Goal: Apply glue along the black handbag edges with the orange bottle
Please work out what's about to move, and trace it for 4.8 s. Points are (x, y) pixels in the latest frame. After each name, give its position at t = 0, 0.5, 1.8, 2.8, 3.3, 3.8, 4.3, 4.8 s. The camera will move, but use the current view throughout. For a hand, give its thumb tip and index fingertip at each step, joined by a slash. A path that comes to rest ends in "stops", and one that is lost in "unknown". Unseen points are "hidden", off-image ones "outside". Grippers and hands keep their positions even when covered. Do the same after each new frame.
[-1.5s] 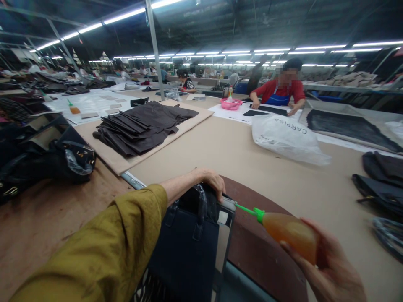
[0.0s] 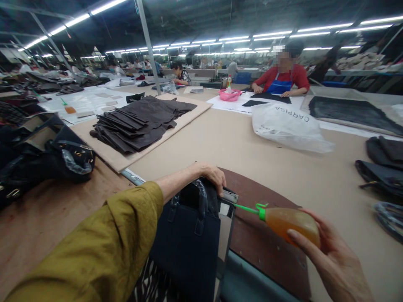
orange glue bottle with green nozzle: (291, 226) (291, 228) (288, 252) (279, 277) (311, 272) (309, 233) (280, 211) (279, 215)
black handbag with plastic-wrapped handles: (191, 234) hidden (191, 237) (190, 238) (198, 227) (214, 181) (207, 193) (204, 200)
right hand: (290, 229)/(297, 211) (291, 233)/(297, 213) (290, 261)/(293, 234) (282, 288)/(278, 250) (323, 272)/(304, 247) (319, 235)/(312, 218) (280, 213)/(289, 201) (283, 214)/(288, 204)

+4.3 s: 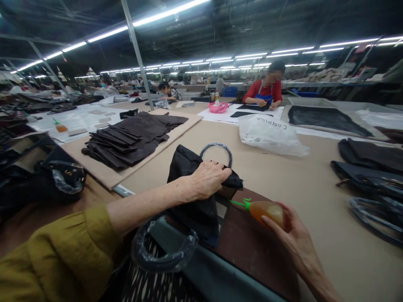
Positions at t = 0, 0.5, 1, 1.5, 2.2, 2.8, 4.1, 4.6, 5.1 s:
orange glue bottle with green nozzle: (266, 213) (266, 217) (266, 224) (268, 229) (267, 236) (268, 238) (270, 265) (274, 277) (276, 279)
black handbag with plastic-wrapped handles: (198, 201) (195, 209) (194, 210) (193, 214) (192, 218) (191, 220) stops
left hand: (223, 186)/(225, 178) (216, 182)/(219, 183) (215, 182)/(218, 184) (213, 186)/(217, 188) (213, 188)/(217, 190) stops
right hand: (265, 215)/(273, 203) (267, 216)/(273, 206) (267, 224)/(272, 212) (270, 227)/(275, 216) (269, 232)/(273, 222) (270, 232)/(272, 225) (276, 260)/(271, 243) (279, 274)/(272, 253) (279, 268)/(275, 258)

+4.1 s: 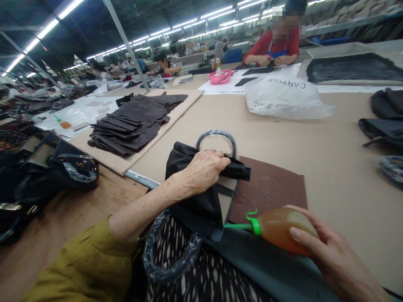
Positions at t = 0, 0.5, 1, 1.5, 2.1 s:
orange glue bottle with green nozzle: (285, 230) (288, 240) (291, 242) (288, 245) (295, 256)
right hand: (292, 226)/(285, 210) (295, 238)/(286, 218) (295, 234)/(289, 223) (293, 232)/(286, 230) (302, 254)/(297, 232)

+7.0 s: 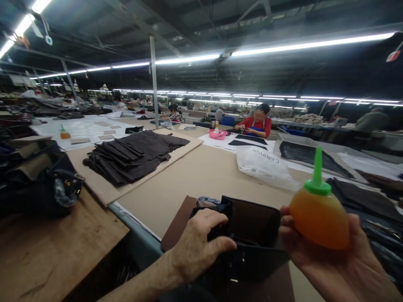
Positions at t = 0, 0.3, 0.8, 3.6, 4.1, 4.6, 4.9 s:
orange glue bottle with green nozzle: (319, 216) (304, 201) (299, 210) (293, 263) (290, 261) (290, 255) (291, 251)
black handbag with plastic-wrapped handles: (234, 246) (237, 247) (238, 251) (184, 267) (183, 265) (187, 245) (190, 242)
left hand: (236, 245)/(231, 222) (230, 217)/(221, 197) (239, 209)/(224, 200) (218, 230)/(217, 223) (218, 231)/(216, 222) (222, 217)/(221, 214) (225, 216)/(222, 214)
right hand: (338, 216)/(298, 202) (322, 199)/(295, 188) (317, 206)/(294, 195) (295, 282)/(300, 249) (290, 278)/(297, 246) unknown

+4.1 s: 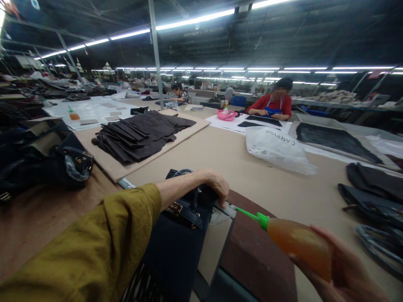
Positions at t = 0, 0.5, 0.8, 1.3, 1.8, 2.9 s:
orange glue bottle with green nozzle: (298, 243) (300, 238) (301, 235) (297, 236) (292, 241) (280, 261)
black handbag with plastic-wrapped handles: (186, 237) (190, 220) (193, 218) (194, 218) stops
left hand: (222, 210)/(220, 202) (227, 197)/(226, 195) (230, 196)/(227, 195) (231, 196)/(227, 196) stops

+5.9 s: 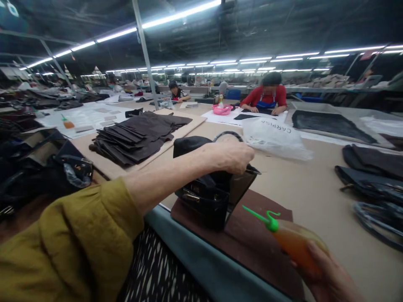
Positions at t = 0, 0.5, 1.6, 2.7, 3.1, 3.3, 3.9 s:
orange glue bottle with green nozzle: (300, 246) (277, 233) (269, 224) (269, 229) (270, 229) (268, 225) (266, 223)
black handbag with plastic-wrapped handles: hidden (200, 197) (194, 201) (193, 207) (192, 209) stops
right hand: (306, 239)/(295, 230) (278, 230)/(284, 221) (269, 223)/(276, 212) (270, 228)/(276, 215) (271, 229)/(276, 214) (268, 231)/(275, 213) (267, 229)/(274, 212)

